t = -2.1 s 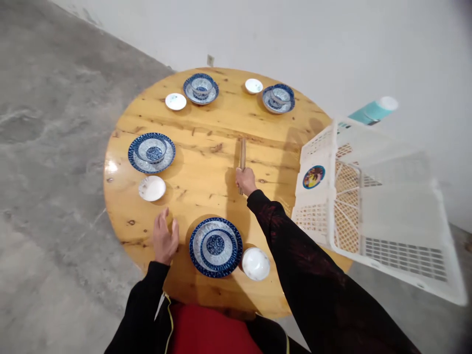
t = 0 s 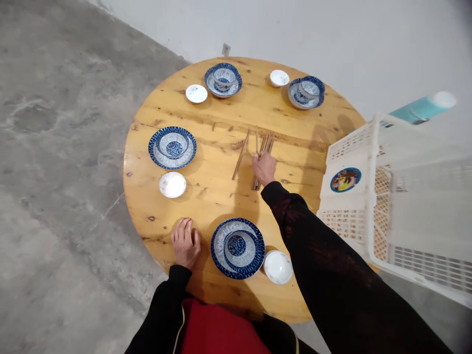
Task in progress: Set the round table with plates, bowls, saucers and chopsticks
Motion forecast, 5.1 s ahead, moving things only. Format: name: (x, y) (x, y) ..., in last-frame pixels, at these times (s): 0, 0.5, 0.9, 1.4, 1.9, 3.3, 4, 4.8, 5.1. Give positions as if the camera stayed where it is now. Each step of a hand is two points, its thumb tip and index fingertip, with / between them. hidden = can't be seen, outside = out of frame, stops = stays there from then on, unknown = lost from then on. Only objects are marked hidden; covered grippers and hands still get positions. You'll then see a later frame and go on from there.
pair of wooden chopsticks: (257, 145) (233, 152) (289, 149) (382, 316) (344, 306) (280, 277) (279, 276) (278, 273) (279, 271)
left hand: (194, 231)/(193, 220) (194, 232)/(193, 221) (196, 230)/(193, 219) (198, 242)/(197, 229) (208, 260)/(210, 250) (276, 313)/(271, 317) (277, 311)/(270, 319) (279, 313)/(273, 318) (279, 311)/(274, 315)
right hand: (257, 156)/(255, 160) (232, 162)/(235, 159) (266, 169)/(266, 170) (337, 298)/(326, 286) (312, 300)/(307, 299) (274, 298)/(276, 303) (283, 289)/(276, 297) (288, 286)/(281, 296) (286, 290)/(278, 296)

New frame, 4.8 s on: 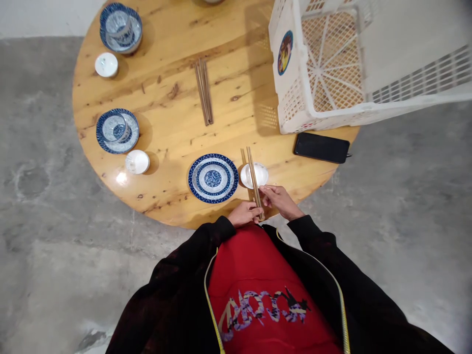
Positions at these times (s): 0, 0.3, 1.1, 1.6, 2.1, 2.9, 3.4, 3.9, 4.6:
left hand: (265, 210)/(263, 216) (265, 209)/(263, 214) (261, 205)/(259, 211) (226, 222)/(228, 226) (186, 238)/(189, 237) (104, 244)/(118, 237) (105, 176)/(117, 175) (102, 161)/(113, 163) (87, 141)/(101, 146)
right hand: (258, 186)/(262, 197) (258, 190)/(261, 199) (282, 188)/(277, 192) (277, 176)/(272, 180) (219, 223)/(220, 221) (138, 219)/(146, 223) (193, 113)/(196, 115) (206, 106)/(211, 108) (206, 110)/(212, 109)

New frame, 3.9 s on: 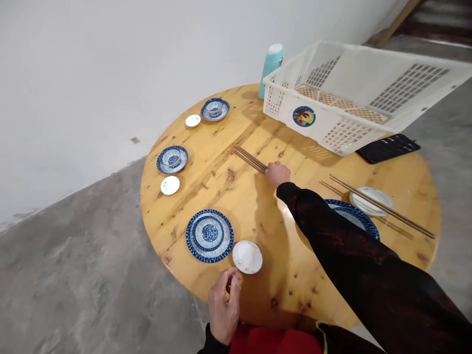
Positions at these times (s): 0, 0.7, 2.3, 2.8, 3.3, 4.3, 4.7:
pair of wooden chopsticks: hidden (257, 161) (300, 314) (307, 284) (251, 257) (246, 249) (246, 252)
left hand: (234, 278)/(239, 274) (205, 262)/(210, 258) (301, 322)/(296, 314) (304, 292)/(297, 293) (251, 271)/(247, 282) (238, 274)/(235, 281) (238, 274)/(239, 285)

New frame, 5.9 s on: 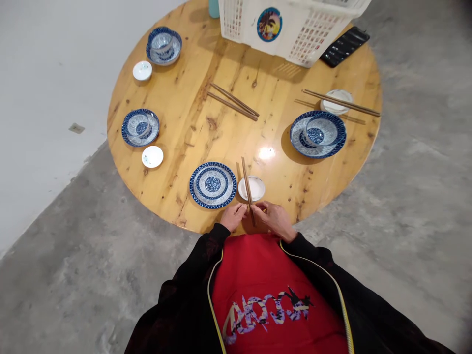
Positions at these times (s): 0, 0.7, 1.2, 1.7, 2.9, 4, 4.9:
left hand: (245, 205)/(247, 214) (250, 205)/(251, 212) (250, 205)/(250, 212) (250, 205)/(251, 212) (251, 206)/(251, 214) (234, 260)/(237, 262) (148, 273)/(155, 273)
right hand: (252, 205)/(254, 208) (251, 204)/(253, 211) (250, 204)/(253, 210) (250, 203)/(254, 209) (256, 204)/(257, 211) (267, 254)/(263, 248) (162, 275)/(169, 273)

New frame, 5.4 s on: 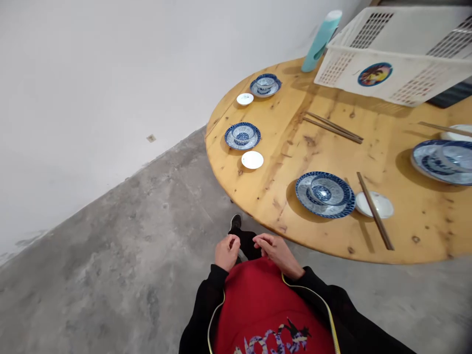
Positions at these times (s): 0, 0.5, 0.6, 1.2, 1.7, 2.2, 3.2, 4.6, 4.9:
pair of wooden chopsticks: hidden hidden hidden (332, 115) (332, 115) (332, 115) (319, 126) (257, 129) (260, 131)
left hand: (237, 239)/(240, 244) (229, 186)/(229, 193) (234, 181)/(234, 187) (250, 160)/(250, 166) (262, 120)/(263, 127) (270, 113)/(272, 119) (266, 120)/(268, 125) (271, 115)/(269, 127) (274, 120)/(272, 131)
right hand: (255, 238)/(253, 242) (243, 179)/(241, 187) (247, 173)/(244, 180) (278, 144)/(274, 151) (319, 129)/(318, 132) (331, 124)/(333, 126) (319, 129)/(322, 130) (257, 126)/(256, 134) (260, 125)/(257, 137)

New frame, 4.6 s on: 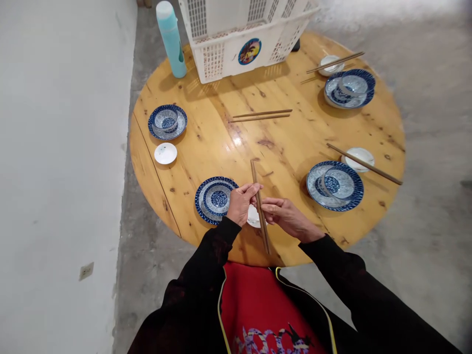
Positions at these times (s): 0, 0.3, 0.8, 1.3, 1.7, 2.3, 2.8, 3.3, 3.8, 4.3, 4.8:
left hand: (262, 184)/(263, 189) (268, 185)/(268, 189) (269, 200)/(269, 201) (261, 240)/(260, 250) (258, 240)/(258, 249) (256, 237)/(256, 246) (230, 248)/(232, 251) (173, 249)/(178, 250) (136, 226)/(146, 226) (136, 184)/(145, 190) (144, 166)/(150, 174)
right hand: (261, 207)/(260, 209) (267, 207)/(270, 215) (266, 212)/(270, 219) (258, 216)/(262, 219) (253, 218)/(257, 221) (260, 216)/(262, 222) (282, 215)/(279, 219) (213, 249)/(215, 246) (185, 194)/(187, 195) (236, 130)/(242, 122) (246, 122)/(246, 122)

